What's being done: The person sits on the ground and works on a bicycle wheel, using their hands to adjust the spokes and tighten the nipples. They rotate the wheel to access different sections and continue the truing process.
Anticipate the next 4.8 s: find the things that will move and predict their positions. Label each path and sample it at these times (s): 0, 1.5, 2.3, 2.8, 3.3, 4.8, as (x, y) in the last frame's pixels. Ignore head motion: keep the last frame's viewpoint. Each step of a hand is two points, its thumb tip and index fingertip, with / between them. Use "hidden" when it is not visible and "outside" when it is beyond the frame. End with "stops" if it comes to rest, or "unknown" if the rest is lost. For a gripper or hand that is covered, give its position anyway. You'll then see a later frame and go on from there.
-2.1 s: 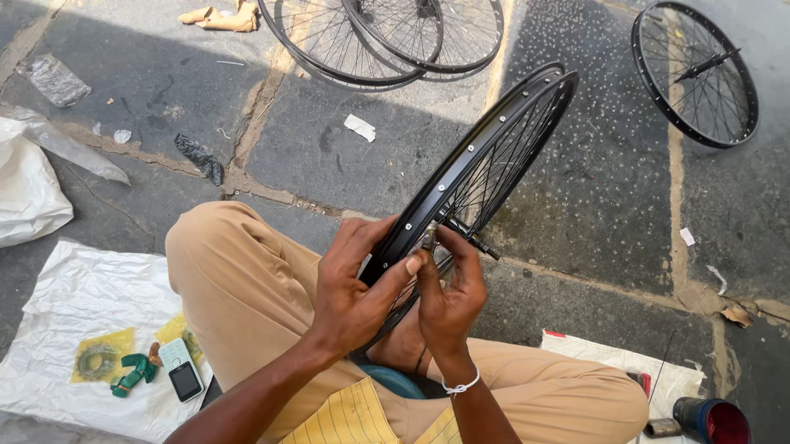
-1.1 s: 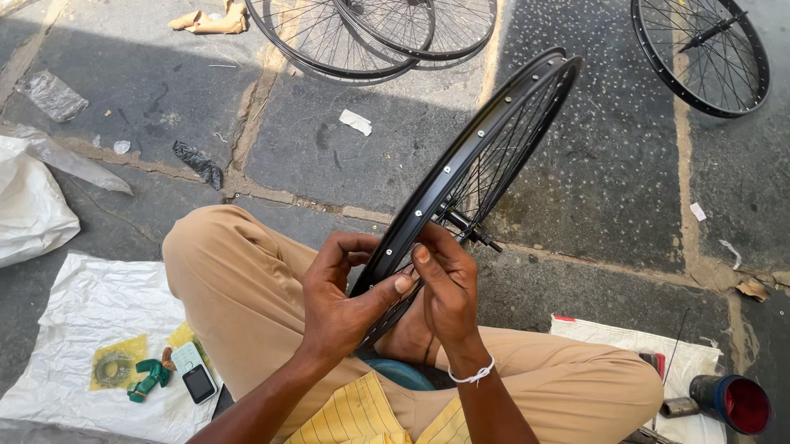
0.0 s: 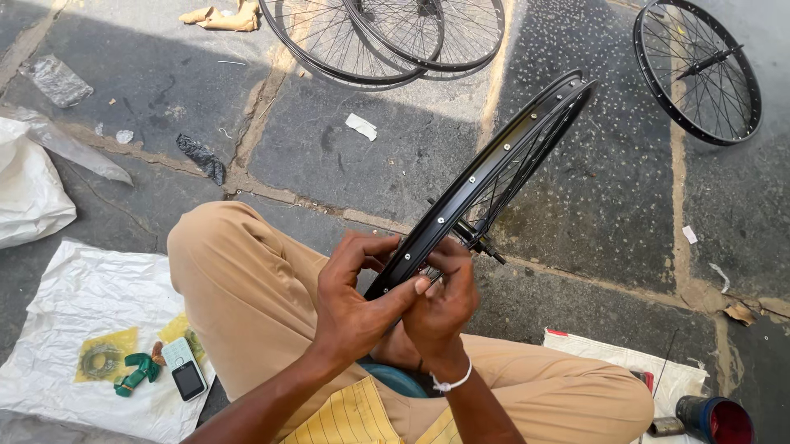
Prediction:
small round metal spoke wrench: (431, 274) (435, 283) (409, 267) (406, 285) (447, 274) (396, 284)
left hand: (423, 282)/(401, 238) (428, 295)/(406, 250) (400, 293)/(384, 261) (402, 298)/(378, 257) (389, 292)/(375, 265) (392, 295)/(379, 264)
right hand: (414, 266)/(433, 257) (417, 279)/(440, 262) (409, 298)/(404, 257) (397, 288)/(392, 257) (438, 269)/(446, 267) (413, 296)/(411, 279)

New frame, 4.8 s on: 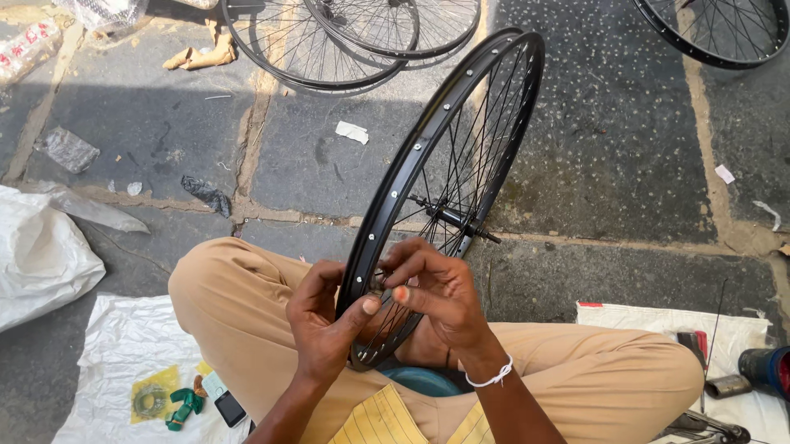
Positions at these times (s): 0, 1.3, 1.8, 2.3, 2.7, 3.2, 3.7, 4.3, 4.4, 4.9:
small round metal spoke wrench: (378, 282) hidden hidden hidden hidden (415, 282) (410, 265) (384, 255) (378, 266) (396, 276)
left hand: (378, 294)/(362, 265) (404, 298)/(388, 260) (410, 306)/(395, 257) (408, 300)/(397, 259) (418, 310)/(410, 265) (403, 288)/(385, 236) (399, 296)/(370, 245) (378, 282)/(352, 259) (376, 279)/(351, 256) (389, 284)/(369, 242)
right hand: (397, 292)/(392, 275) (394, 288)/(414, 275) (404, 284)/(431, 267) (399, 295)/(411, 282) (403, 308)/(418, 283) (397, 290)/(403, 269) (400, 279)/(392, 247) (392, 252)/(376, 239) (387, 275)/(378, 254) (373, 280)/(389, 264)

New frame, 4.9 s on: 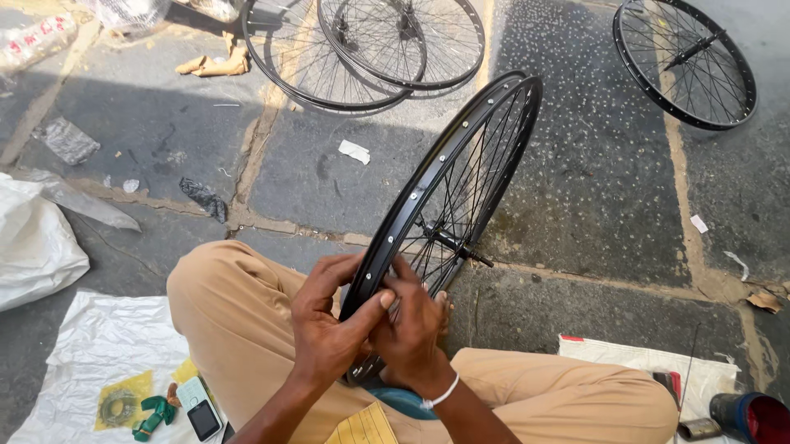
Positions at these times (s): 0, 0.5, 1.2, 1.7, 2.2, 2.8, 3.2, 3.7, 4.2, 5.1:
small round metal spoke wrench: (393, 287) (408, 297) (402, 272) (396, 286) (403, 291) (413, 296) (419, 300) (422, 266) (422, 295) (403, 284)
left hand: (387, 293)/(371, 251) (394, 306)/(371, 254) (406, 293)/(386, 239) (394, 308)/(378, 277) (393, 295)/(385, 261) (404, 303)/(392, 266) (410, 309)/(391, 271) (410, 294)/(401, 259) (404, 311)/(383, 266) (396, 306)/(377, 274)
right hand: (371, 288)/(389, 274) (375, 288)/(410, 270) (395, 277)/(400, 256) (398, 310)/(383, 255) (378, 289)/(393, 280) (396, 283)/(414, 276) (391, 287)/(415, 271) (419, 286)/(434, 263) (400, 276)/(416, 271) (391, 295)/(392, 266)

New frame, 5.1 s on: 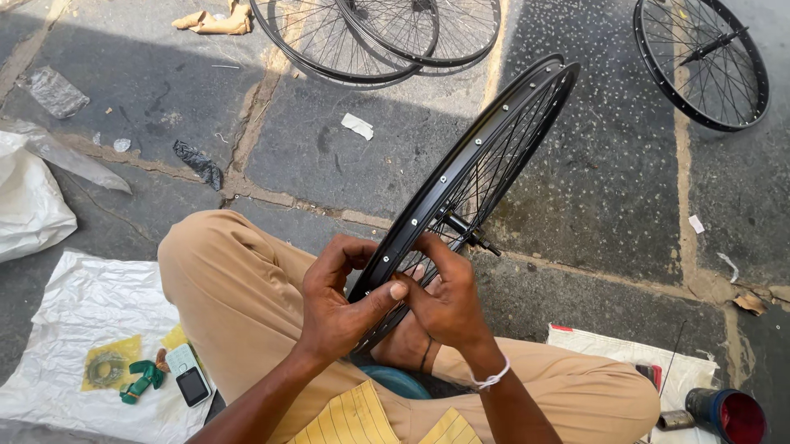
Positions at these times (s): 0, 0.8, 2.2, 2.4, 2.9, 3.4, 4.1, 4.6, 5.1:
small round metal spoke wrench: (409, 265) hidden (411, 270) (396, 256) (396, 254) (406, 263) hidden hidden hidden
left hand: (402, 286)/(384, 253) (411, 294)/(402, 245) (405, 284)/(385, 251) (394, 273)/(377, 251) (388, 272)/(374, 239) (404, 274)/(384, 249) (413, 295)/(411, 253) (417, 299)/(398, 246) (407, 294)/(400, 253)
right hand: (396, 275)/(398, 246) (400, 283)/(409, 260) (402, 288)/(403, 249) (402, 279)/(399, 265) (390, 257)/(400, 226) (395, 277)/(392, 245) (394, 288)/(410, 278) (412, 267)/(430, 264) (391, 296)/(411, 274)

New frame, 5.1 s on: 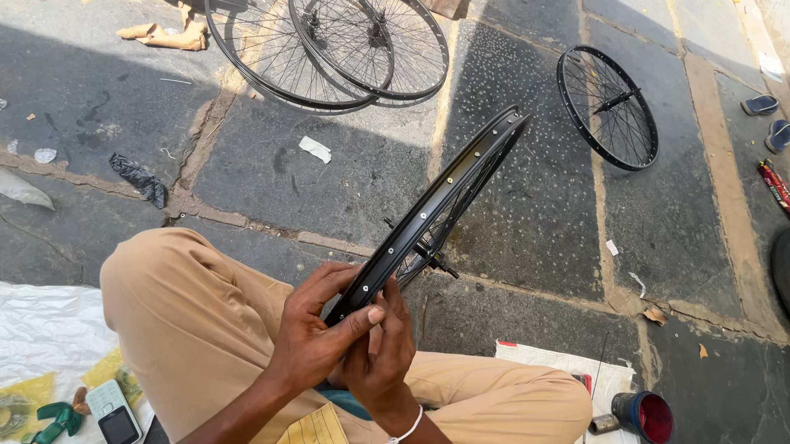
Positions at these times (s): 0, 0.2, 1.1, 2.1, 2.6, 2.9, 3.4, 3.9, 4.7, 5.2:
black spoked bicycle wheel: (422, 244) (419, 246) (415, 244) (408, 251) (415, 247) (418, 247) (419, 247) (419, 246) (409, 248) (410, 250)
small round metal spoke wrench: hidden (379, 297) hidden (386, 297) (393, 299) (398, 300) (400, 279) (401, 262) (383, 287) (401, 273)
left hand: (378, 313)/(371, 272) (375, 310)/(366, 276) (376, 294)/(356, 257) (375, 302)/(364, 251) (380, 299)/(367, 244) (387, 295)/(365, 252) (392, 305)/(371, 250) (382, 298)/(370, 269) (372, 313)/(370, 274) (377, 313)/(371, 268)
right hand: (360, 315)/(380, 293) (370, 304)/(375, 268) (375, 296)/(366, 245) (352, 280)/(389, 262) (365, 292)/(386, 279) (371, 278)/(396, 266) (368, 279)/(380, 245) (389, 278)/(407, 258) (373, 292)/(390, 269) (377, 298)/(379, 282)

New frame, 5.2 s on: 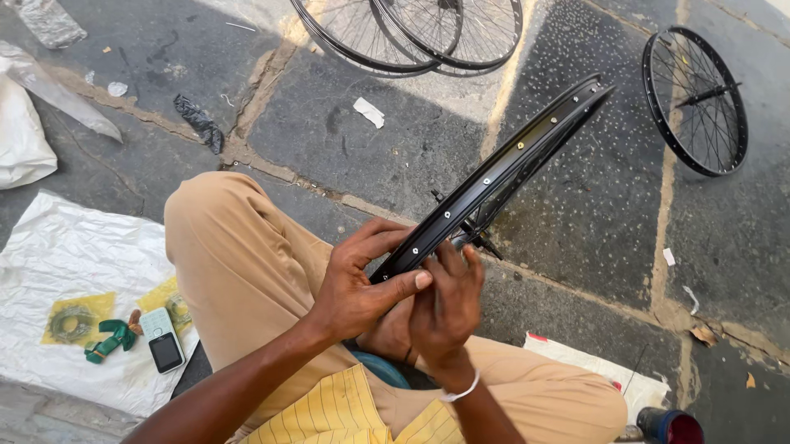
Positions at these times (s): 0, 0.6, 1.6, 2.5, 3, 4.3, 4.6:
small round metal spoke wrench: (453, 244) (425, 273) (425, 256) hidden hidden (431, 255) hidden
left hand: (426, 282)/(424, 235) (421, 279)/(415, 229) (420, 261)/(403, 217) (429, 277)/(416, 218) (442, 279)/(431, 220) (418, 268)/(399, 252) (427, 274)/(429, 232)
right hand: (424, 266)/(430, 250) (409, 266)/(432, 246) (406, 249)/(429, 233) (428, 255)/(446, 221) (427, 263)/(438, 243) (413, 253)/(419, 235) (408, 274)/(433, 250)

